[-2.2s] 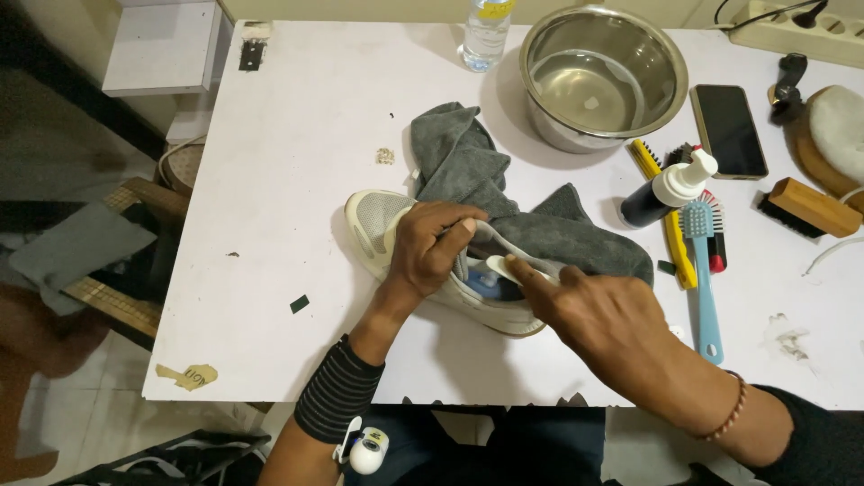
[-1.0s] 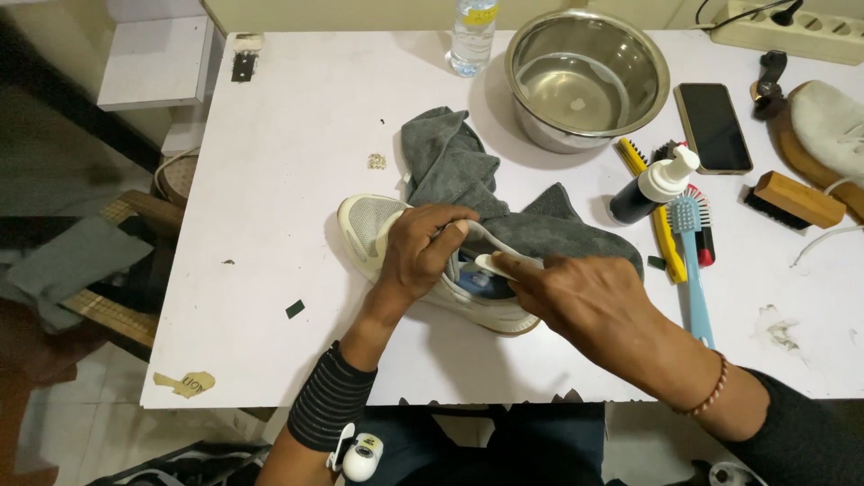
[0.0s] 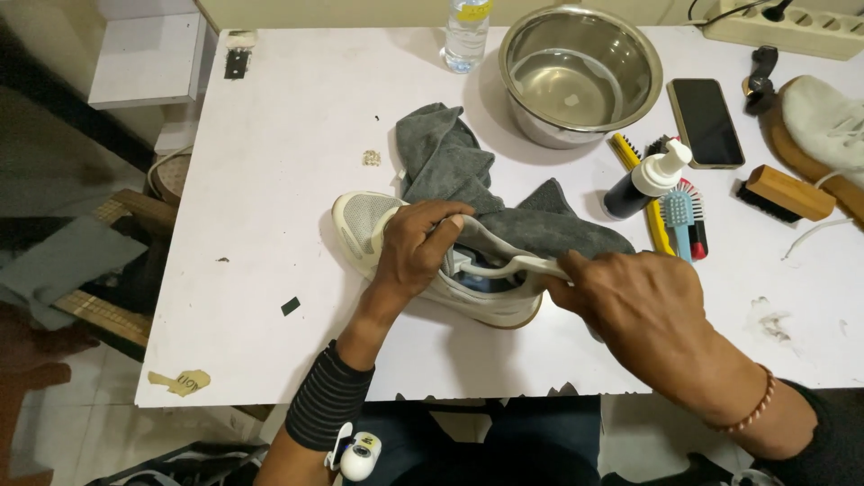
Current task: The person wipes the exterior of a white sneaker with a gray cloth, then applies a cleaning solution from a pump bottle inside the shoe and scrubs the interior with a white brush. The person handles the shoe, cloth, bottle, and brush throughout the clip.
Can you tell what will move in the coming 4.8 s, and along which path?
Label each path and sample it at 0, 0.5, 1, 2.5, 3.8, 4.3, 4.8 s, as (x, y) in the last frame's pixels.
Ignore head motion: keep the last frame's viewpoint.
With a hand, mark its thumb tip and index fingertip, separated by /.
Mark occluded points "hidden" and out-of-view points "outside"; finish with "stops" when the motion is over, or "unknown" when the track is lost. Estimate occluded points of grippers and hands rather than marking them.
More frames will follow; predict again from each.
white and gray mesh sneaker: (437, 262) (437, 262) (436, 264) (427, 261) (420, 267) stops
white long-handled brush: (574, 278) (592, 276) (576, 271) (560, 274) (614, 284) (572, 310) (619, 299)
left hand: (456, 220)/(473, 214) (456, 218)/(473, 214) (463, 238)/(476, 213) (463, 253)/(444, 235) (476, 269)/(449, 256) stops
right hand: (546, 287)/(595, 296) (564, 282)/(623, 299) (551, 278)/(599, 287) (530, 281)/(512, 244) (604, 301)/(575, 279) (555, 326)/(533, 298) (623, 312)/(587, 293)

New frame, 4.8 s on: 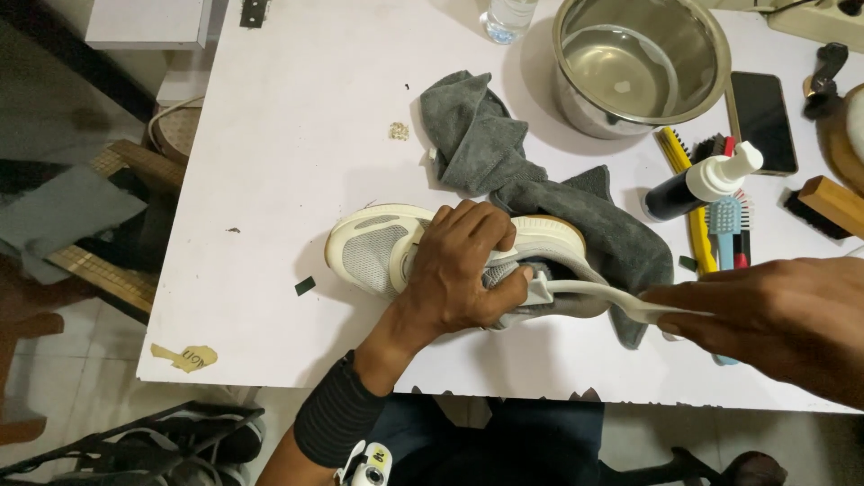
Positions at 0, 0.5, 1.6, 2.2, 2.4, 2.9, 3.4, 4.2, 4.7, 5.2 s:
white and gray mesh sneaker: (459, 261) (459, 259) (476, 256) (472, 258) stops
white long-handled brush: (675, 316) (616, 315) (622, 256) (679, 277) (701, 284) (646, 296) (675, 302) (640, 289) stops
left hand: (524, 272)/(498, 253) (524, 273)/(499, 256) (531, 253)/(520, 239) (531, 247)/(531, 223) (533, 256)/(532, 231) (537, 272)/(537, 248) (538, 271)/(536, 246) stops
right hand: (680, 331)/(636, 304) (606, 330)/(573, 293) (560, 271)/(611, 270) (597, 273)/(660, 288) (611, 281)/(683, 304) (567, 295)/(633, 310) (594, 299)/(666, 320) (571, 291)/(637, 302) stops

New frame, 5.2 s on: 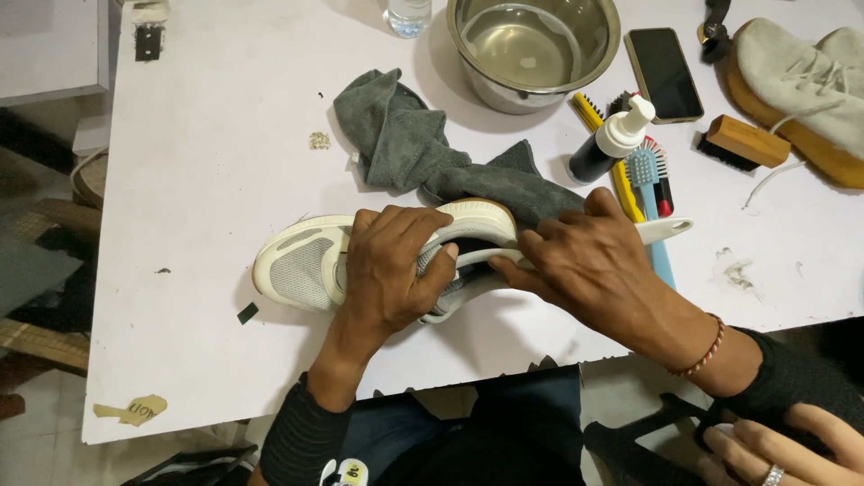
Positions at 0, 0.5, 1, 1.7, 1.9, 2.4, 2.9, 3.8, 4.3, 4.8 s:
white long-handled brush: (551, 248) (553, 249) (552, 253) (620, 277) (569, 284) (621, 287) (542, 286) (557, 298) (625, 295) (565, 292)
right hand: (492, 263)/(556, 266) (492, 263)/(556, 265) (484, 264)/(547, 270) (536, 288)/(597, 288) (506, 291)/(556, 299) (560, 293)/(579, 283) (486, 291)/(513, 296) (488, 295)/(540, 321) (539, 305)/(609, 314) (494, 291)/(548, 314)

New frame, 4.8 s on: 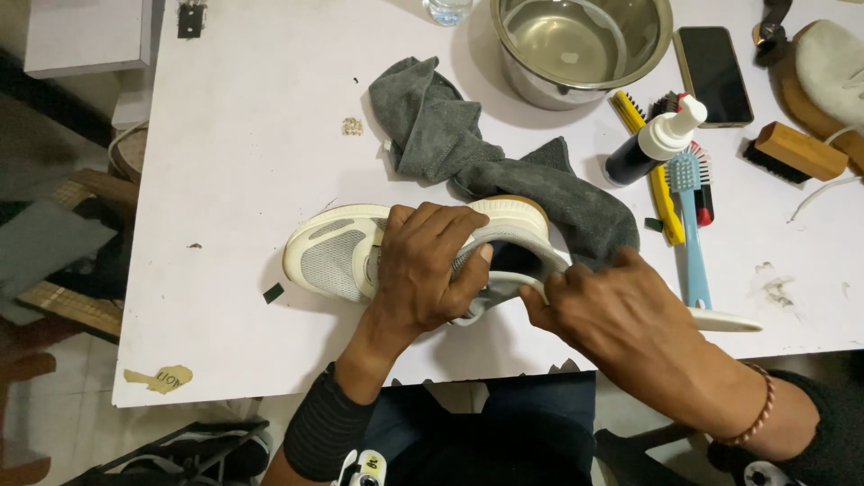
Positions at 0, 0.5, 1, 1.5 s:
white long-handled brush: (597, 300) (674, 306) (610, 297) (677, 313)
right hand: (522, 293)/(577, 321) (598, 314)/(663, 337) (560, 285)/(565, 302) (661, 308)/(619, 287)

